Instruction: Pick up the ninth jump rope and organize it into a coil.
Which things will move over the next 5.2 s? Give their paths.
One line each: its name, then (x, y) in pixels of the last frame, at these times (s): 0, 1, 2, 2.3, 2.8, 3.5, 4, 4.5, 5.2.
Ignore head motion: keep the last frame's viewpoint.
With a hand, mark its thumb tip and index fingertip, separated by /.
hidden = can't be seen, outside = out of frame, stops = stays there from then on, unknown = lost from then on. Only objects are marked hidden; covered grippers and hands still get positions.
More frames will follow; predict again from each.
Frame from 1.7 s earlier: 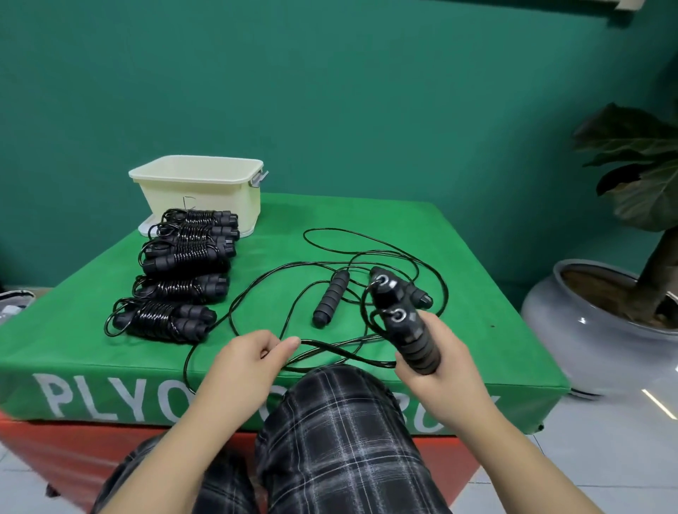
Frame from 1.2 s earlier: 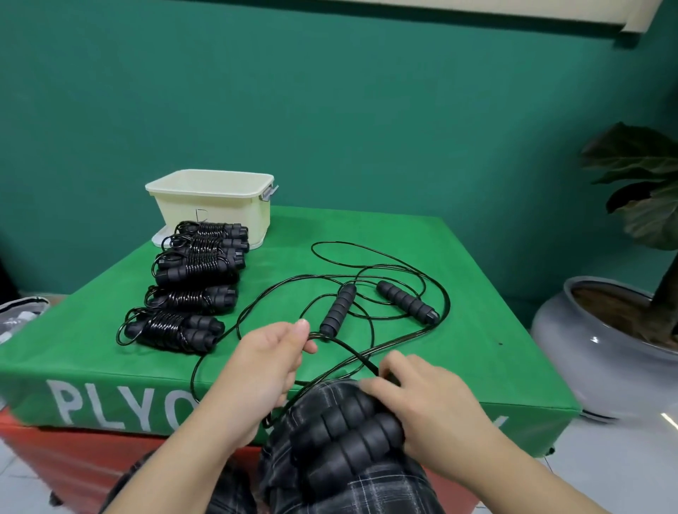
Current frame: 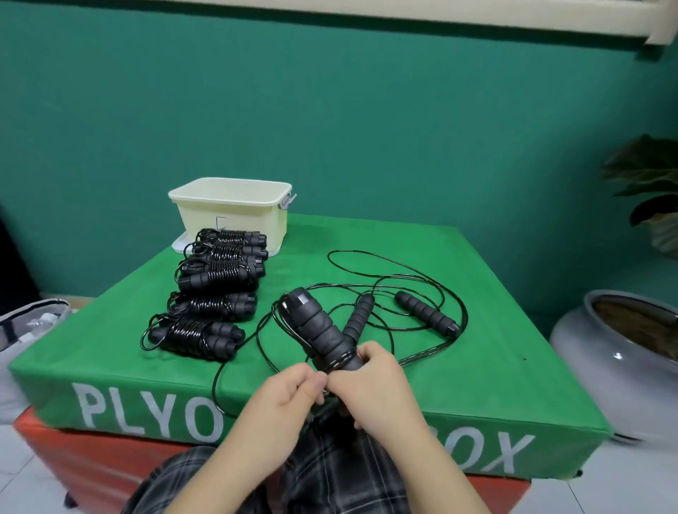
black jump rope with foam handles: (326, 339) (312, 374) (300, 368) (306, 368) (308, 377) (310, 375) (322, 362) (322, 362) (302, 379)
left hand: (325, 366)/(318, 399) (304, 388)/(318, 399) (296, 393)/(303, 386) (301, 387)/(303, 393) (307, 395)/(310, 432) (306, 403)/(317, 424) (304, 400)/(318, 390) (308, 391)/(314, 407) (299, 394)/(284, 446)
right hand: (327, 378)/(343, 368) (326, 374)/(344, 374) (301, 400)/(329, 342) (306, 395)/(327, 352) (344, 375)/(329, 370) (306, 409)/(343, 344) (317, 390)/(349, 344) (314, 389)/(339, 351) (330, 385)/(322, 362)

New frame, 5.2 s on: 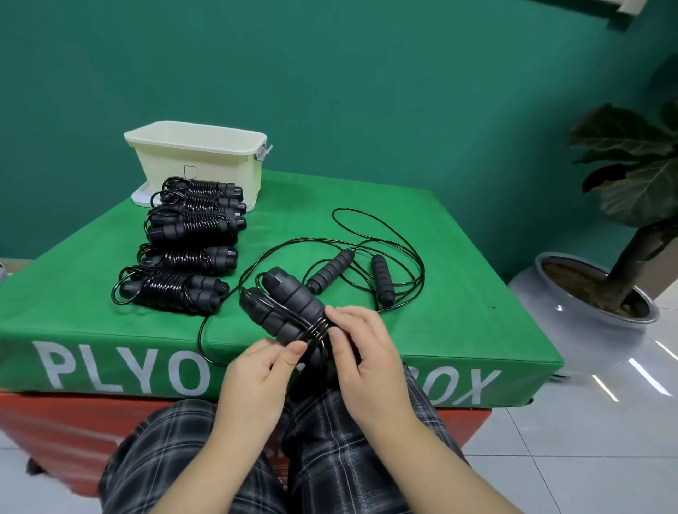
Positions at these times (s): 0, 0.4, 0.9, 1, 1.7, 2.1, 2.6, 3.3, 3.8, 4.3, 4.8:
black jump rope with foam handles: (302, 323) (311, 318) (311, 314) (312, 320) (302, 331) (312, 331) (314, 325) (311, 326) (308, 330) (315, 324) (330, 311)
left hand: (299, 338)/(287, 386) (307, 348)/(320, 358) (305, 332)/(296, 338) (303, 338)/(298, 337) (296, 332)/(286, 387) (305, 340)/(305, 361) (301, 338)/(305, 364) (310, 337)/(291, 323) (296, 338)/(293, 388) (304, 343)/(305, 387) (300, 344)/(320, 330)
right hand: (333, 327)/(321, 307) (309, 352)/(345, 288) (314, 342)/(330, 307) (324, 342)/(326, 314) (294, 367)/(319, 303) (309, 360)/(325, 304) (307, 351)/(332, 297) (321, 342)/(319, 323) (334, 325)/(325, 310) (309, 351)/(343, 286) (323, 338)/(337, 304)

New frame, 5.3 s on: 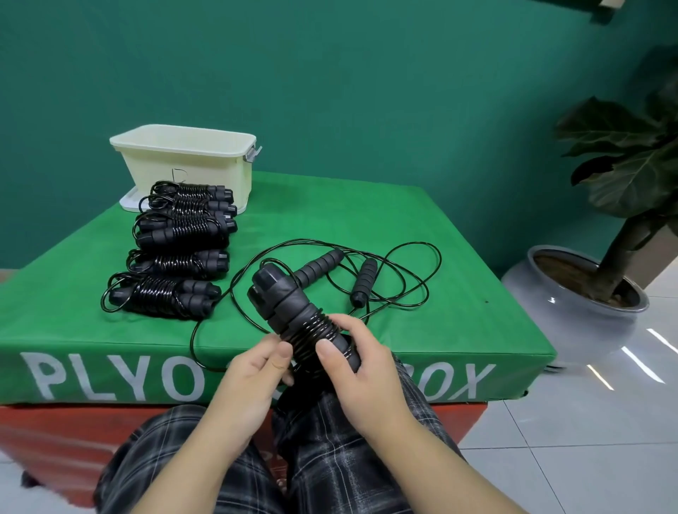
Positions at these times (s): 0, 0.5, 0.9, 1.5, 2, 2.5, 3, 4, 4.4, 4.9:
black jump rope with foam handles: (306, 323) (297, 324) (303, 322) (323, 314) (337, 303) (404, 273) (392, 267) (307, 306) (305, 309) (295, 320)
left hand: (287, 342)/(306, 356) (287, 339)/(291, 381) (298, 338)/(283, 389) (297, 350)/(314, 333) (312, 348)/(315, 366) (374, 327)/(386, 322) (316, 291)/(339, 273) (285, 329)/(297, 357) (289, 335)/(302, 338) (276, 335)/(276, 326)
right hand: (318, 343)/(315, 325) (306, 340)/(306, 305) (306, 358)/(323, 298) (316, 339)/(329, 291) (332, 327)/(350, 281) (397, 304)/(422, 258) (382, 303)/(410, 254) (305, 336)/(323, 283) (303, 339)/(318, 287) (293, 350)/(301, 305)

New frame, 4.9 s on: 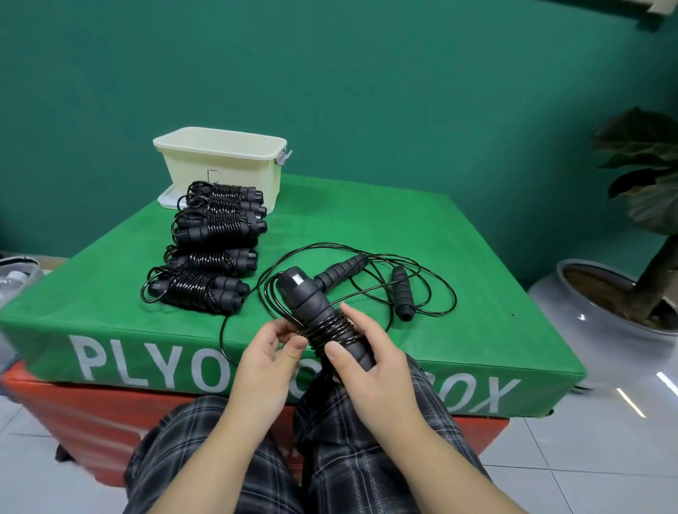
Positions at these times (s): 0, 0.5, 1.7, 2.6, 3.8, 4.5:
black jump rope with foam handles: (323, 321) (320, 325) (342, 312) (323, 322) (323, 324) (327, 329)
left hand: (304, 334)/(303, 326) (308, 335)/(313, 351) (313, 334)/(327, 326) (307, 337)/(316, 364) (295, 334)/(301, 325) (314, 334)/(315, 356)
right hand: (322, 350)/(330, 307) (330, 344)/(334, 311) (330, 336)/(351, 306) (351, 325)/(338, 299) (326, 345)/(336, 298) (362, 324)/(347, 303)

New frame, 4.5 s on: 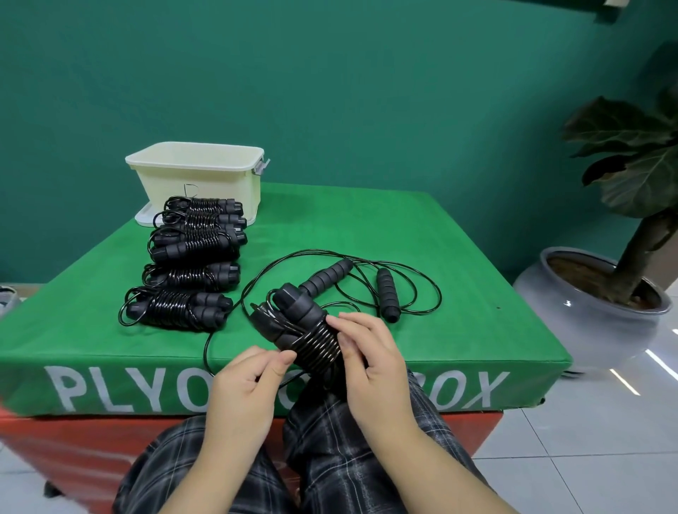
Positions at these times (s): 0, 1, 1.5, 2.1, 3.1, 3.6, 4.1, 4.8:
black jump rope with foam handles: (308, 339) (320, 325) (306, 334) (301, 345) (318, 328) (319, 328) (311, 330) (288, 348)
left hand: (296, 345)/(298, 368) (290, 344)/(306, 356) (275, 347)/(278, 346) (280, 333)/(263, 386) (289, 354)/(300, 346) (304, 340)/(301, 318) (281, 340)/(296, 354) (260, 359)/(265, 365)
right hand: (343, 332)/(328, 311) (311, 351)/(332, 305) (313, 353)/(318, 324) (299, 370)/(301, 322) (304, 364)/(328, 296) (302, 361)/(323, 299) (294, 363)/(318, 295) (288, 384)/(296, 324)

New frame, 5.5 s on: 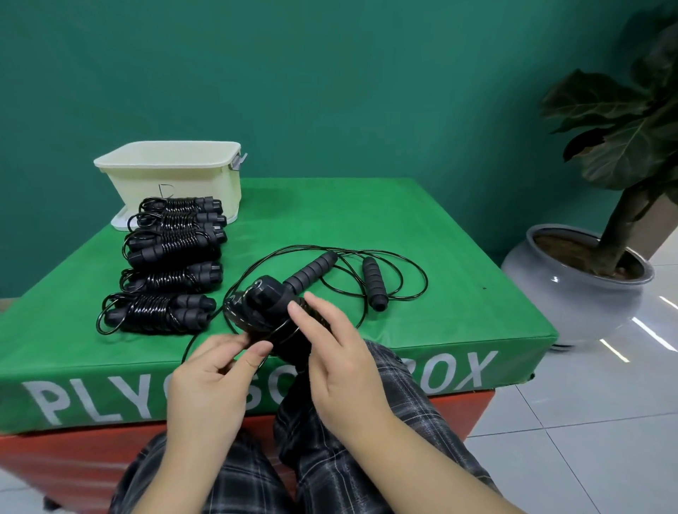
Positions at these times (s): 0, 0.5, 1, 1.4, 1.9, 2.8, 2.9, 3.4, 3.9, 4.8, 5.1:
black jump rope with foam handles: (282, 323) (293, 323) (280, 345) (280, 337) (305, 320) (309, 332) (316, 333) (352, 333) (352, 347) (366, 351) (374, 351)
left hand: (267, 348)/(264, 350) (267, 349)/(273, 326) (251, 337)/(243, 320) (251, 335)/(263, 343) (282, 337)/(281, 312) (299, 286)/(305, 288) (305, 278)/(308, 286) (395, 309)/(356, 293) (370, 322)/(353, 300) (375, 313)/(358, 283) (376, 318)/(369, 306)
right hand: (311, 341)/(296, 294) (280, 354)/(310, 279) (273, 382)/(282, 306) (291, 350)/(281, 303) (283, 345)/(331, 279) (314, 325)/(315, 283) (323, 318)/(323, 283) (369, 307)/(370, 287) (399, 299)/(383, 293) (396, 312)/(405, 268) (385, 314)/(389, 278)

